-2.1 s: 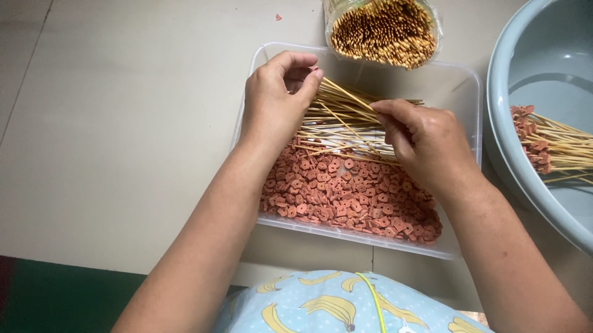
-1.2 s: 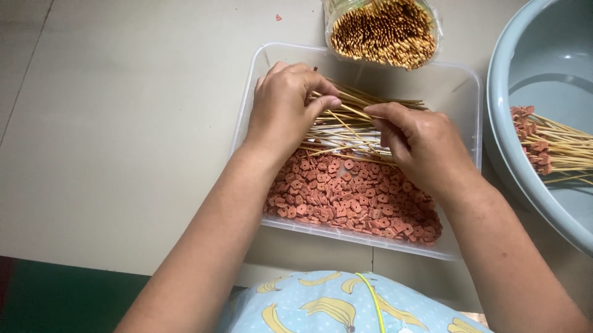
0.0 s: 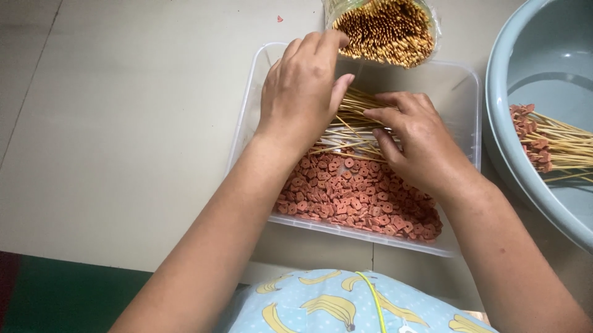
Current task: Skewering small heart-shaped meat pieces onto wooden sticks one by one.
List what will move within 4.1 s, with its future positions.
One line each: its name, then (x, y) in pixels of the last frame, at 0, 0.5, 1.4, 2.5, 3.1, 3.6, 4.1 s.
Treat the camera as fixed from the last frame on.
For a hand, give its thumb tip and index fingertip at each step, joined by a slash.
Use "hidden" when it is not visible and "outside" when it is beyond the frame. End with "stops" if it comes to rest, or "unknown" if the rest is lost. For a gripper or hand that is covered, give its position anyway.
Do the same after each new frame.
left hand: (339, 73)/(341, 38) (334, 27)/(341, 21) outside (377, 206)/(356, 191) (359, 218)/(354, 208) (361, 188)/(364, 199) (373, 219)/(372, 208)
right hand: (381, 135)/(369, 116) (380, 136)/(369, 118) (382, 132)/(368, 113) (387, 114)/(377, 101) (384, 117)/(374, 104) (384, 121)/(375, 106) (384, 123)/(374, 108)

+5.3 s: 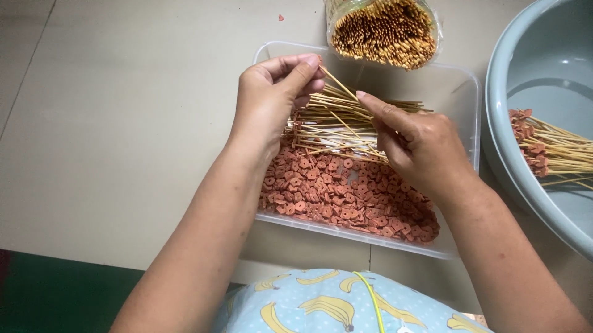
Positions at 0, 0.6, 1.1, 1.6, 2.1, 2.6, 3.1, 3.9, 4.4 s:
wooden skewer: (358, 99) (358, 100) (359, 96) (345, 84) (344, 76) (351, 82) hidden hidden hidden
small heart-shaped meat piece: (319, 61) (325, 68) (317, 62) (289, 57) (289, 56) hidden hidden hidden hidden
left hand: (315, 65)/(317, 64) (319, 70)/(319, 70) (320, 68)/(319, 64) (282, 54)/(289, 55) (283, 57)/(292, 56) (300, 68)/(298, 55) (333, 89)/(340, 81) (356, 102)/(363, 99) (359, 111)/(366, 104)
right hand: (382, 133)/(360, 98) (383, 129)/(361, 96) (383, 124)/(364, 95) (399, 114)/(386, 108) (387, 124)/(374, 95) (383, 138)/(380, 99) (394, 125)/(379, 104) (395, 119)/(382, 108) (395, 121)/(378, 101)

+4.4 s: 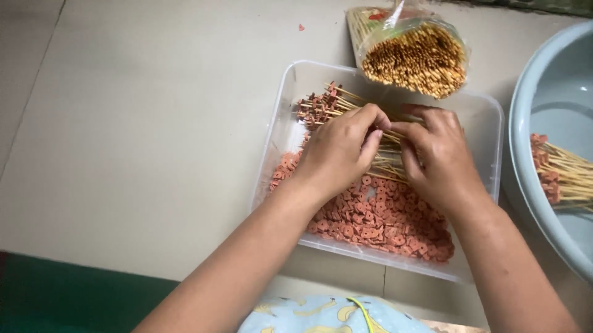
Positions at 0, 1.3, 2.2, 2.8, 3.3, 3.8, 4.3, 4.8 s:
wooden skewer: hidden hidden hidden (401, 50) (381, 91) (364, 110) (365, 108) (364, 114)
left hand: (372, 134)/(379, 128) (404, 77)/(404, 76) (416, 40)/(412, 29) (338, 23)/outside (319, 57)/(340, 54) (308, 78)/(318, 77) (316, 75)/(324, 76) (329, 123)/(327, 119)
right hand: (406, 145)/(390, 124) (393, 159)/(377, 140) (400, 145)/(388, 117) (420, 127)/(431, 90) (422, 119)/(412, 109) (404, 144)/(388, 119) (405, 141)/(390, 120) (404, 146)/(385, 123)

